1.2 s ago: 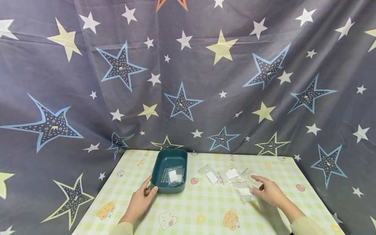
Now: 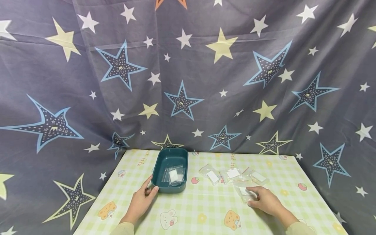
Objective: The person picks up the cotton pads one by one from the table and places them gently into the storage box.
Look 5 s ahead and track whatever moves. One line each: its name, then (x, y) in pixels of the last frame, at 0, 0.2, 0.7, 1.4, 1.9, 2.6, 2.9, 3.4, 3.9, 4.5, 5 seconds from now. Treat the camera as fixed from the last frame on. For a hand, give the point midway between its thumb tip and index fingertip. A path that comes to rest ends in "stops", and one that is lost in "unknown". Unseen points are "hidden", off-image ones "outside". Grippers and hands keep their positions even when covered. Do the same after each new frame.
cotton pad in clear plastic bag: (243, 191) (243, 191) (244, 189) (245, 189) (246, 187) (247, 189) (247, 189) (247, 181) (245, 169) (236, 160) (224, 154)
right hand: (241, 194) (241, 194) (243, 193) (245, 191) (247, 189) (247, 188) (247, 188) (247, 181) (246, 170) (237, 163) (226, 157)

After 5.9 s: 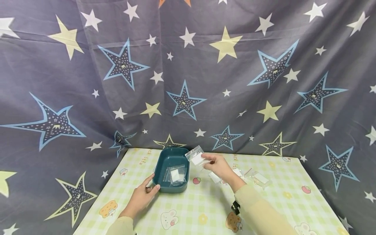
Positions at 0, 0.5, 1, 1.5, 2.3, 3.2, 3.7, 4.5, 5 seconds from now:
cotton pad in clear plastic bag: (196, 157) (185, 163) (179, 166) (173, 168) (167, 174) (168, 177) stops
right hand: (197, 160) (187, 164) (181, 167) (175, 169) (166, 174) (167, 172) (168, 173) (199, 170) (239, 170)

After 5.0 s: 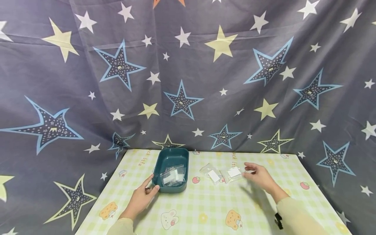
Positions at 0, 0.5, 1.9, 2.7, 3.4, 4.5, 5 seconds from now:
cotton pad in clear plastic bag: (258, 175) (258, 175) (256, 176) (259, 177) (259, 170) (238, 161) (226, 158)
right hand: (238, 168) (260, 168) (254, 178) (259, 177) (259, 169) (238, 160) (227, 157)

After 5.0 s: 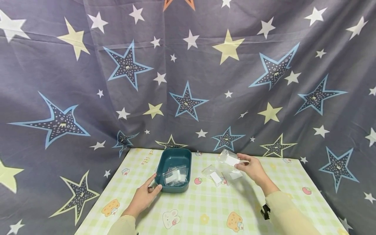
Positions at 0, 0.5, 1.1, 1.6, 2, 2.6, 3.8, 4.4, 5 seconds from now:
cotton pad in clear plastic bag: (230, 159) (218, 156) (200, 155) (187, 159) (184, 161) (184, 164) (182, 166) stops
right hand: (230, 159) (219, 156) (202, 155) (190, 158) (185, 160) (181, 159) (182, 164) (196, 170) (229, 179)

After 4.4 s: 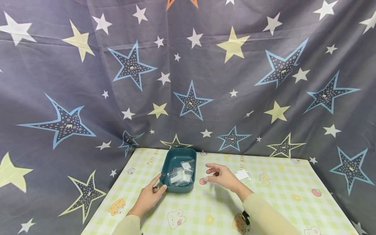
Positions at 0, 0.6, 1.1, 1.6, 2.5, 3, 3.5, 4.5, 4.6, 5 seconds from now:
right hand: (201, 170) (235, 180) (246, 176) (242, 173) (237, 173) (237, 174) stops

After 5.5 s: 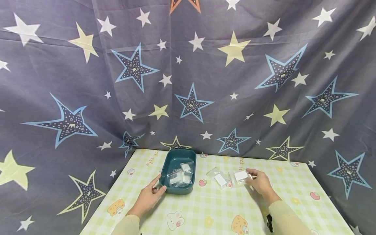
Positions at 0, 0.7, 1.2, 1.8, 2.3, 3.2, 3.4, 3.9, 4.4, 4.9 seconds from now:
cotton pad in clear plastic bag: (240, 176) (236, 171) (233, 165) (224, 162) (215, 160) (197, 162) (194, 162) (186, 163) (180, 163) (180, 164)
right hand: (241, 174) (238, 168) (234, 163) (226, 160) (217, 158) (200, 160) (197, 160) (189, 162) (183, 164) (183, 164)

